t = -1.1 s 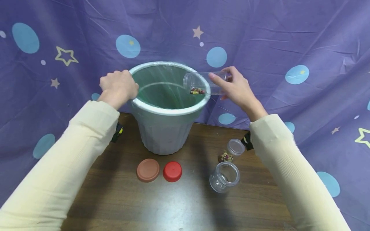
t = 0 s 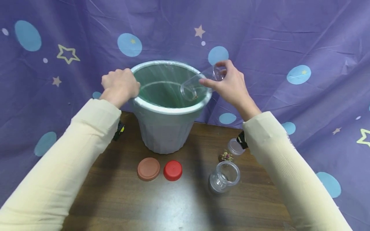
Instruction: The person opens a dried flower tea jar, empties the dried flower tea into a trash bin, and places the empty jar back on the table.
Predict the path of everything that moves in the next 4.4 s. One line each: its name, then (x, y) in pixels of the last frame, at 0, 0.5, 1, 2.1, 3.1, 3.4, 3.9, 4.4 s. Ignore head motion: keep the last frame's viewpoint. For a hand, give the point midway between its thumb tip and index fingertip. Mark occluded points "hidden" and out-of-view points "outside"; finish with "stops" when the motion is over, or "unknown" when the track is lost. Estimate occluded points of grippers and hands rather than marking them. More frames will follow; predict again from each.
open clear plastic jar: (203, 83) (199, 85) (195, 82) (195, 88) (196, 88) (196, 88) (199, 86) (200, 85)
right hand: (205, 72) (199, 74) (192, 72) (191, 78) (193, 77) (194, 78) (201, 77) (200, 81)

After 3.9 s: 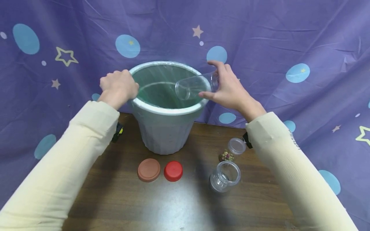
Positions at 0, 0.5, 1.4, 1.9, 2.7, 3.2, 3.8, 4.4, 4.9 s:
open clear plastic jar: (198, 86) (199, 86) (207, 84) (216, 86) (221, 93) (223, 97) (224, 108) (225, 114) (220, 122)
right hand: (199, 78) (199, 82) (211, 86) (214, 86) (212, 91) (216, 89) (219, 101) (221, 107) (216, 112)

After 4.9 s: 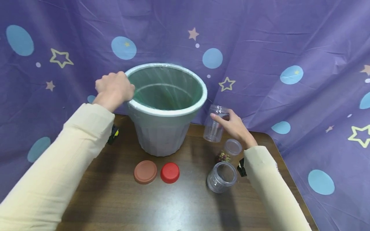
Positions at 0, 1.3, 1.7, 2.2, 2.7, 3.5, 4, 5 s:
open clear plastic jar: (216, 123) (210, 138) (207, 140) (204, 141) (202, 144) (201, 147) stops
right hand: (213, 113) (207, 130) (205, 132) (202, 135) (199, 139) (198, 142) (199, 147) (199, 146)

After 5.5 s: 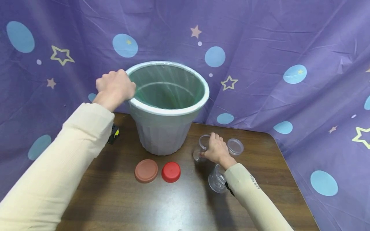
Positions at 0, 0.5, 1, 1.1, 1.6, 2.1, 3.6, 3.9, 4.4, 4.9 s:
left hand: (123, 84) (123, 84) (122, 83) (121, 84) (121, 85) (121, 85) (117, 61) (129, 67) (161, 85) (193, 112)
right hand: (201, 146) (202, 144) (202, 141) (201, 140) (201, 136) (207, 126) (224, 123) (227, 125) (231, 131) (233, 135)

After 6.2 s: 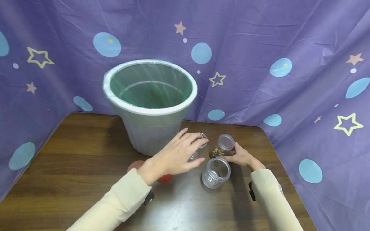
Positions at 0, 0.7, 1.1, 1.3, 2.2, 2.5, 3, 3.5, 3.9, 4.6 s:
clear jar of dried flower tea: (222, 148) (222, 147) (223, 148) (224, 147) (225, 143) (226, 141) (222, 137) (220, 134) (213, 136) (201, 148)
clear plastic jar lid: (226, 142) (226, 142) (227, 143) (227, 142) (221, 137) (221, 135) (217, 131) (215, 129) (207, 132) (194, 147)
left hand: (202, 149) (197, 150) (194, 147) (194, 146) (186, 145) (185, 143) (184, 140) (187, 137) (190, 137) (192, 142)
right hand: (222, 152) (218, 152) (217, 153) (218, 153) (220, 146) (222, 143) (219, 138) (217, 136) (210, 139) (196, 149)

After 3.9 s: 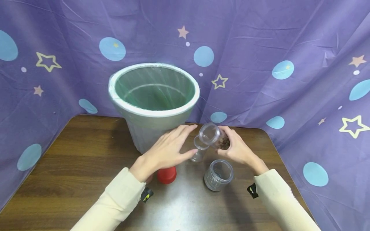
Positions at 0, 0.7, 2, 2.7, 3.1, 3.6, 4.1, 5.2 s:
clear jar of dried flower tea: (216, 137) (204, 149) (198, 154) (198, 154) (198, 153) (199, 150) (202, 151) (201, 156)
clear plastic jar lid: (209, 133) (197, 148) (191, 149) (191, 149) (191, 148) (190, 145) (189, 147) (191, 153)
left hand: (192, 138) (195, 143) (189, 148) (189, 147) (188, 145) (189, 141) (190, 144) (189, 154)
right hand: (213, 140) (199, 150) (189, 157) (191, 158) (191, 156) (192, 151) (195, 152) (194, 156)

